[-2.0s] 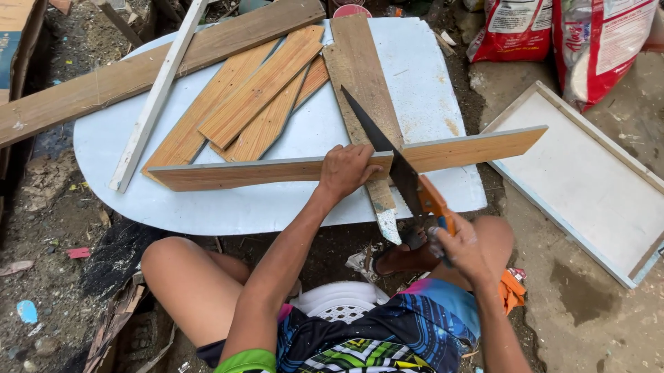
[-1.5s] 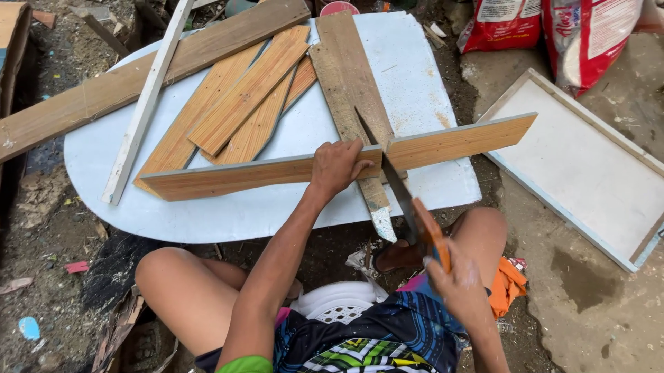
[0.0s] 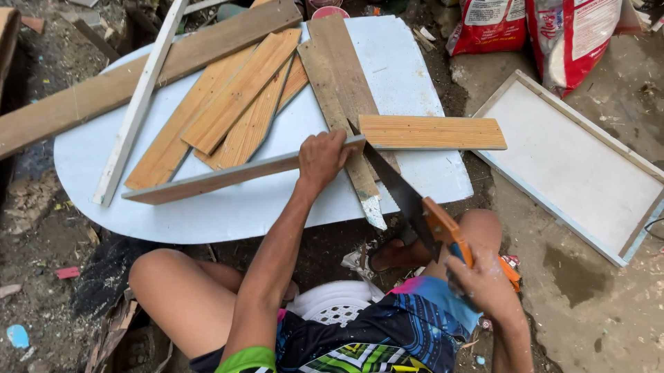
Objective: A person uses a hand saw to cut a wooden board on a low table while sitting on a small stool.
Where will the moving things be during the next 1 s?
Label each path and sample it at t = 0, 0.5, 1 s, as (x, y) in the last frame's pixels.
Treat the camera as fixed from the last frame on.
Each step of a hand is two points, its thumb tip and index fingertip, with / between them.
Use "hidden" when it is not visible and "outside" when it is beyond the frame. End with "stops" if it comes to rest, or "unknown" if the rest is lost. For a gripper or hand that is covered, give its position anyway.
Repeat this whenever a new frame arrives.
hand saw with orange and blue handle: (410, 202) (379, 160) (396, 206)
right hand: (447, 262)/(453, 271) (401, 217)/(405, 220) (422, 268)/(415, 266)

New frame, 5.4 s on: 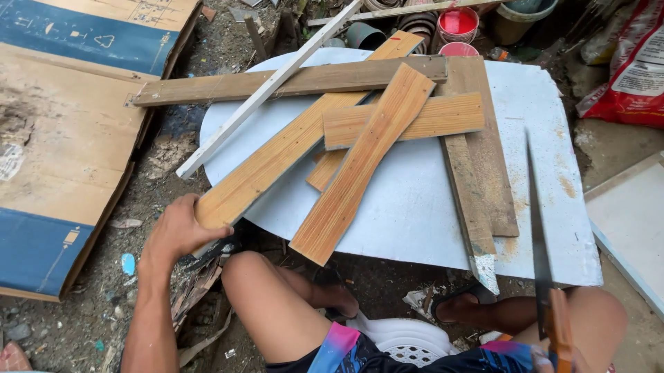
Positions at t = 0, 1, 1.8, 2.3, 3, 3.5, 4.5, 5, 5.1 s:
hand saw with orange and blue handle: (542, 249) (536, 195) (545, 203) stops
light wood plank with wavy edge: (363, 161) (366, 167) (358, 167) (336, 162) (240, 152) (278, 192) (356, 276) (369, 270) (372, 219)
short light wood plank with nail holes: hidden hidden hidden hidden hidden hidden (410, 279) (394, 292) (382, 286)
weathered wood stake with white tip: (466, 186) (466, 186) (469, 177) (467, 176) (497, 153) (483, 167) stops
left hand: (233, 229)/(202, 209) (373, 204)/(328, 160) (363, 196)/(324, 181) (339, 187)/(305, 175) (268, 173)/(229, 152) unknown
right hand: (532, 335)/(541, 337) (516, 243)/(535, 250) (461, 247)/(491, 231) (461, 248)/(486, 234) (479, 238)/(508, 224) (416, 250)/(429, 233) (404, 295)/(402, 256) (391, 296)/(396, 258) (387, 295)/(397, 258)

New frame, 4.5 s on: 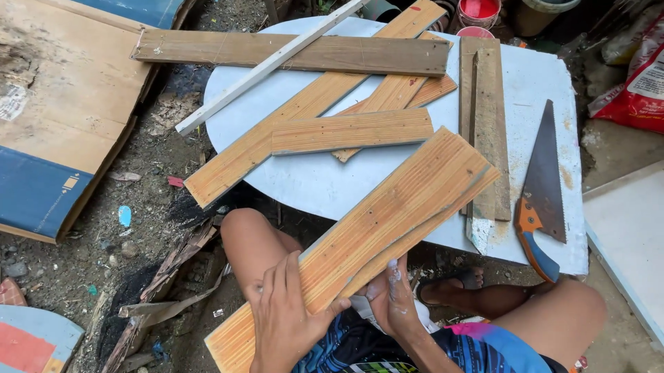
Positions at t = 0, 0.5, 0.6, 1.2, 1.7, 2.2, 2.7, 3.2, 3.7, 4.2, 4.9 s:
light wood plank with wavy edge: (348, 243) (361, 240) (369, 191) (64, 203) (107, 203) stops
short light wood plank: (353, 132) (353, 132) (353, 132) (353, 132) (359, 127) (401, 175) (395, 220) (389, 232) (396, 230) (403, 228) (411, 218)
short light wood plank with nail holes: (399, 247) (382, 261) (371, 254) (411, 240) (403, 248) (398, 242) (394, 239) (400, 237) (412, 235) (414, 231) (421, 220)
left hand: (349, 300)/(297, 254) (359, 292)/(306, 252) (341, 286)/(291, 252) (175, 182)/(119, 168) (331, 162)/(323, 123) (388, 224)/(372, 235) (384, 233)/(374, 245) (379, 232)/(384, 244) (395, 248)/(393, 236) (405, 254)/(402, 228) (409, 260)/(406, 225)
right hand: (391, 260)/(394, 226) (379, 262)/(387, 229) (376, 262)/(389, 230) (408, 252)/(418, 229) (409, 251)/(411, 234) (403, 240)/(407, 243) (413, 227)/(417, 240) (407, 212)/(429, 216) (400, 205)/(423, 196) (409, 202)/(430, 187) (419, 198)/(439, 178)

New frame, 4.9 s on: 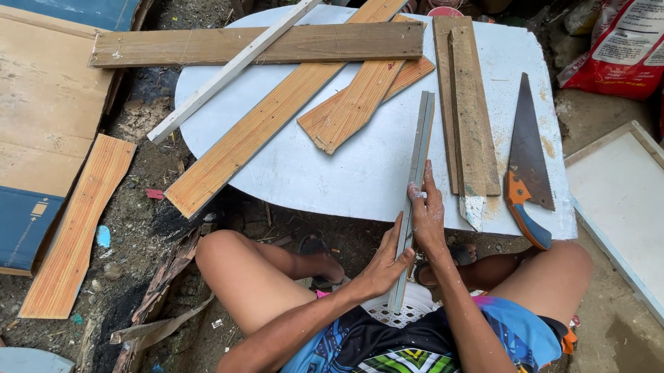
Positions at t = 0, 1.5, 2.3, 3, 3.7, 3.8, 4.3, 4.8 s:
short light wood plank: (409, 201) (417, 196) (421, 188) (422, 195) (392, 173) (391, 170) (386, 179) (386, 179)
short light wood plank with nail holes: (416, 202) (424, 197) (428, 190) (429, 196) (406, 174) stops
angle-cut wood plank with red mark: (365, 90) (365, 90) (365, 90) (365, 90) (363, 85) (366, 86) (284, 131) outside
left hand: (410, 244)/(402, 209) (415, 248)/(408, 210) (417, 245)/(411, 206) (423, 247)/(413, 206) (355, 160)/(325, 129) (353, 152)/(324, 122) (232, 193)/(208, 175) (95, 298)/(78, 281)
right hand: (413, 180)/(430, 158) (424, 174)/(438, 153) (431, 174)/(445, 154) (433, 176)/(447, 160) (375, 160)/(408, 139) (377, 167)/(409, 146) (431, 230)/(450, 206) (420, 239)/(437, 215)

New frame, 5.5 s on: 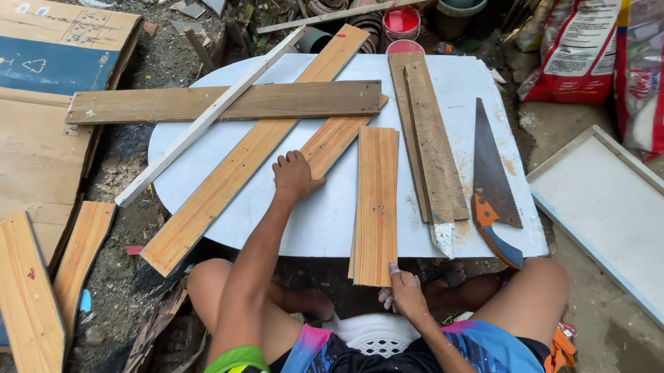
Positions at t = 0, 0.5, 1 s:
short light wood plank with nail holes: (377, 206) (375, 209) (372, 145)
short reddish wood plank: (334, 140) (302, 233) (385, 216)
left hand: (326, 180)/(296, 160) (285, 284)/(241, 281) (389, 266)/(340, 247)
right hand: (392, 263)/(384, 287) (389, 266)/(381, 289) (399, 264)/(386, 273)

